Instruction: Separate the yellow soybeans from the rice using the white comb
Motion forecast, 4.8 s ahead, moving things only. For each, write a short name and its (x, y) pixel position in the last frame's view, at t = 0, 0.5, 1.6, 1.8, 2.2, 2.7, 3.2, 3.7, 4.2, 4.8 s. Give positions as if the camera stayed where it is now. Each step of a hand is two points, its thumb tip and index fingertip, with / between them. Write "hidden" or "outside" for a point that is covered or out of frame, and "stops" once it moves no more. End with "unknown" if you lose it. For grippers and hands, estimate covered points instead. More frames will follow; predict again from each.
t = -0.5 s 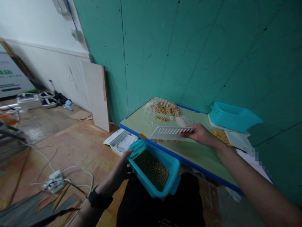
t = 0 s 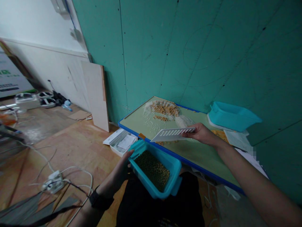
white slotted plastic comb: (172, 135) (190, 131) (195, 133) (196, 132) (194, 133) (185, 135) (182, 136) (180, 138) (174, 148) (170, 147)
blue plastic tub of beans: (154, 170) (157, 170) (158, 170) (157, 170) (157, 170) (151, 165) (148, 163) (149, 163) (147, 162) (150, 164)
left hand: (132, 151)/(140, 156) (135, 150)/(144, 157) (136, 150)/(144, 153) (137, 150)/(143, 152) (136, 150)/(142, 151) (131, 148)/(138, 151) (128, 150)/(134, 151) (128, 147)/(134, 151) (126, 146)/(132, 149) (129, 147)/(136, 153)
right hand: (179, 137)/(179, 137) (194, 135)/(197, 140) (200, 138)/(202, 147) (202, 136)/(205, 146) (199, 137)/(202, 146) (192, 139)/(189, 141) (190, 140)/(186, 140) (188, 142)/(183, 141) (184, 151)/(175, 150) (178, 152)/(170, 151)

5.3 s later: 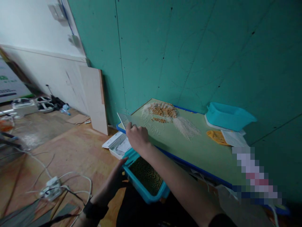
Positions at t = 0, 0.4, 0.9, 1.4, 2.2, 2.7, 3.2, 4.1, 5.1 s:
white slotted plastic comb: (125, 120) (139, 126) (162, 129) (186, 128) (173, 117) (163, 113) (161, 113) (156, 117) (149, 120)
blue plastic tub of beans: (146, 177) (145, 181) (150, 175) (148, 172) (141, 162) (142, 162) (143, 161) (140, 159) (137, 157)
small batch of yellow soybeans: (159, 120) (159, 120) (159, 120) (159, 120) (159, 120) (158, 121) (157, 124) (154, 128) (151, 131)
left hand: (126, 159)/(132, 159) (127, 161)/(132, 163) (128, 161)/(133, 162) (127, 161)/(131, 160) (123, 149)/(127, 153) (123, 148)/(128, 151) (124, 147)/(130, 152) (122, 146)/(127, 150) (118, 144)/(121, 148)
right hand: (131, 129)/(130, 124) (141, 134)/(140, 132) (173, 140)/(168, 137) (190, 130)/(190, 135) (176, 119)/(178, 121) (165, 115)/(168, 114) (163, 114)/(166, 114) (158, 119)/(160, 118) (153, 122)/(154, 120)

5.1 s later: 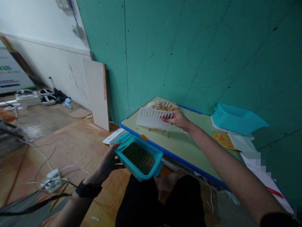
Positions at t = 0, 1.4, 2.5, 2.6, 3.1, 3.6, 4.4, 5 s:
white slotted plastic comb: (154, 119) (155, 125) (176, 136) (177, 136) (177, 136) (176, 139) (177, 142) (178, 145)
blue plastic tub of beans: (139, 157) (142, 161) (154, 168) (154, 168) (155, 168) (157, 170) (159, 171) (163, 174)
small batch of yellow soybeans: (158, 131) (158, 135) (164, 128) stops
left hand: (121, 143)/(124, 146) (122, 144)/(129, 149) (132, 151)/(139, 154) (133, 151)/(139, 153) (133, 151)/(139, 154) (136, 152)/(141, 154) (138, 152)/(143, 157) (142, 156)/(150, 158)
right hand: (158, 122)/(159, 120) (160, 128)/(160, 125) (183, 141)/(182, 139) (184, 141)/(182, 139) (184, 140)/(182, 138) (183, 143)/(182, 143) (185, 145)/(184, 147) (185, 148)/(184, 149)

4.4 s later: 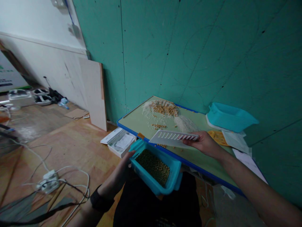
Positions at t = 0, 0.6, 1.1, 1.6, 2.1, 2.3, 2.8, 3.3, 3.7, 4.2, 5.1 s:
white slotted plastic comb: (173, 139) (173, 142) (206, 151) (194, 160) (186, 155) (181, 150) (193, 126) (191, 130) (183, 129) (173, 123) (163, 121)
blue plastic tub of beans: (155, 167) (159, 170) (160, 170) (160, 170) (159, 170) (157, 169) (156, 168) (152, 166) (146, 162) (143, 159) (142, 159)
left hand: (135, 150)/(140, 154) (139, 153)/(147, 156) (141, 153)/(147, 155) (141, 153)/(146, 156) (139, 153)/(143, 157) (138, 152)/(140, 156) (137, 153)/(140, 158) (134, 150)/(137, 153) (129, 148)/(130, 150) (125, 144)/(128, 148) (124, 143)/(129, 147)
right hand: (179, 141)/(179, 144) (180, 145)/(179, 145) (214, 156)/(211, 159) (203, 166)/(194, 166) (194, 161)/(186, 163) (190, 154)/(183, 154) (196, 129)/(198, 135) (196, 132)/(200, 141) (188, 130)/(189, 135) (176, 124)/(177, 124) (168, 121)/(168, 118)

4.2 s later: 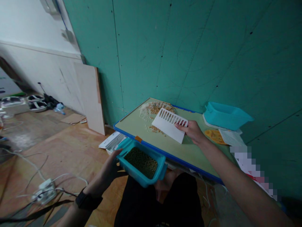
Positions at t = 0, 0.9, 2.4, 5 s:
white slotted plastic comb: (170, 124) (160, 123) (156, 122) (163, 119)
blue plastic tub of beans: (142, 163) (140, 162) (139, 162) (146, 169)
small batch of yellow soybeans: (157, 131) (154, 134) (151, 134) (152, 132)
left hand: (122, 148)/(126, 152) (121, 148)/(127, 152) (119, 147)/(125, 150) (122, 155)/(130, 157)
right hand: (173, 125)/(174, 125) (164, 122)/(165, 120) (159, 122)/(161, 120) (168, 123)/(169, 122)

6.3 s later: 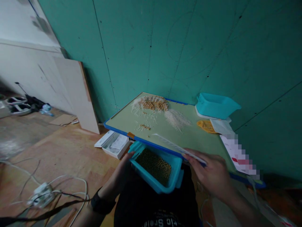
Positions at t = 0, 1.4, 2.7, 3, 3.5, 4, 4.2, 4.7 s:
white slotted plastic comb: (177, 148) (150, 125) (145, 125) (159, 125) (173, 139) (166, 136) (165, 135) (163, 139)
blue plastic tub of beans: (156, 167) (137, 160) (138, 161) (138, 161) (142, 163) (142, 163) (142, 162) (140, 162)
small batch of yellow soybeans: (145, 127) (142, 132) (138, 135) (139, 134) (139, 134) (139, 134) (138, 134) (136, 134)
left hand: (133, 152)/(139, 153) (114, 148)/(121, 154) (114, 150)/(122, 153) (113, 150)/(120, 153) (117, 152)/(124, 152) (117, 151)/(124, 153) (116, 151)/(124, 153) (114, 152)/(122, 151)
right hand: (188, 154)/(177, 151) (155, 127)/(154, 126) (149, 128)/(148, 127) (164, 128)/(165, 129) (180, 144)/(177, 146) (173, 140)/(170, 142) (170, 139)/(168, 141) (169, 142)/(165, 142)

